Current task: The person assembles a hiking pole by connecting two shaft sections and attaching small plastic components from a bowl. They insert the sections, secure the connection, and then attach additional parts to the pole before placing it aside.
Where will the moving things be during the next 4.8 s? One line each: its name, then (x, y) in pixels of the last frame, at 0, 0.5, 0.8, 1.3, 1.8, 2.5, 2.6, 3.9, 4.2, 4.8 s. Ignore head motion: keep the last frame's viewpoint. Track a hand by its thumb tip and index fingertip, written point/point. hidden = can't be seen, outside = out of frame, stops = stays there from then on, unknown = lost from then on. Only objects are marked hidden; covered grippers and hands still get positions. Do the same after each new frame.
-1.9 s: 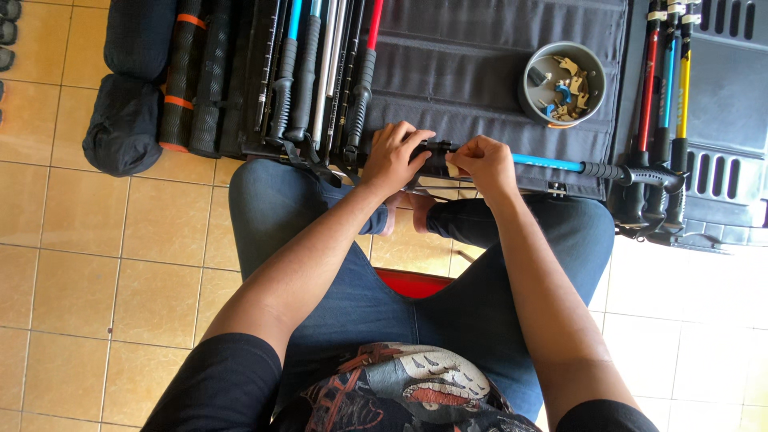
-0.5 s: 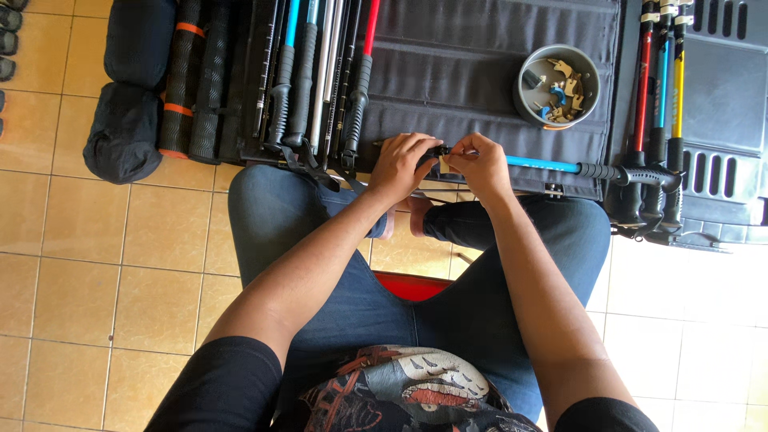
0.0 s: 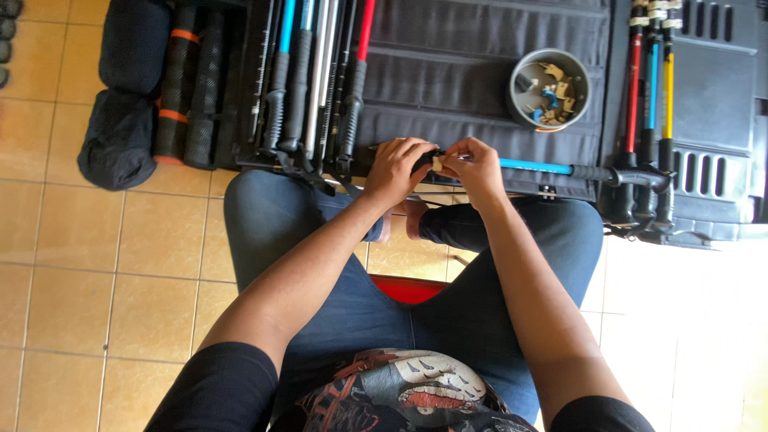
right hand: (444, 162)/(446, 156) (454, 156)/(451, 154) (545, 84)/(544, 81) (535, 78)/(533, 78) (440, 158)/(440, 147) (441, 156)/(441, 148) (440, 156)/(440, 150) (435, 153)/(439, 148) stops

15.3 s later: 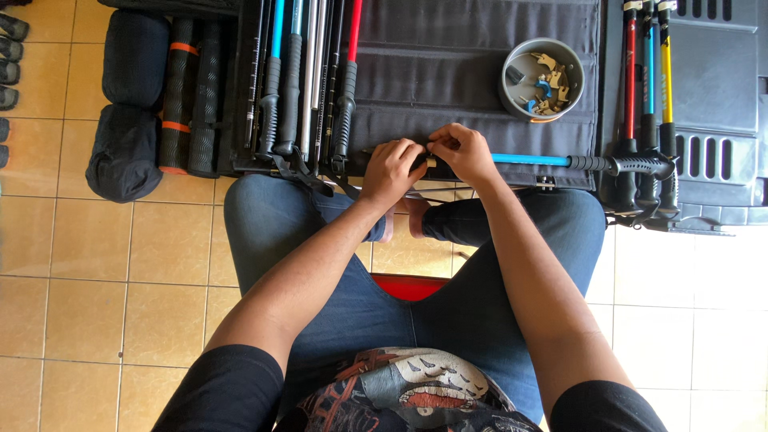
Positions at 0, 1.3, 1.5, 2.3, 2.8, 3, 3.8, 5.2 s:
right hand: (428, 152)/(428, 143) (430, 147)/(431, 144) (429, 149)/(433, 147) (432, 146)/(430, 146) (429, 150)/(432, 149) (429, 147)/(430, 148) (431, 149)/(430, 147) (429, 169)/(431, 147)

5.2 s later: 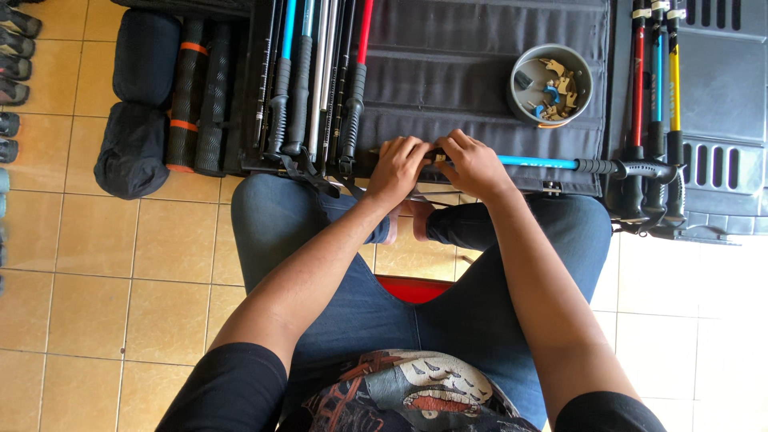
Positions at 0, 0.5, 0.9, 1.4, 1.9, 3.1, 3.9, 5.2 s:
right hand: (435, 172)/(438, 150) (437, 174)/(442, 150) (439, 154)/(450, 143) (559, 72)/(560, 60) (541, 83)/(540, 79) (538, 78)/(537, 76) (558, 67)/(549, 78) (550, 69)/(566, 65)

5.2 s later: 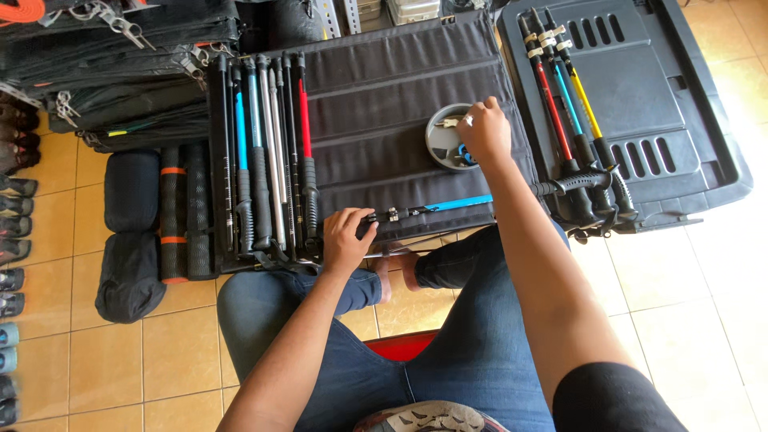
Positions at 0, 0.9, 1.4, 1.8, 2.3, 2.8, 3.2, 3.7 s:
beige plastic lock lever: (468, 120) (366, 203) (365, 198) (377, 204) (379, 210) (376, 229) stops
left hand: (377, 226)/(374, 215) (366, 211)/(364, 207) (371, 210)/(367, 208) (370, 214)/(368, 212) (370, 223)/(368, 217) (375, 226)/(373, 219) (363, 229)/(366, 214) (366, 229)/(371, 209)
right hand: (461, 125)/(474, 118) (371, 210)/(366, 201) (367, 204)/(372, 210) (373, 212)/(378, 208) (378, 213)/(382, 214) (380, 235)/(385, 235) (381, 233)/(385, 232) (379, 230)/(379, 228)

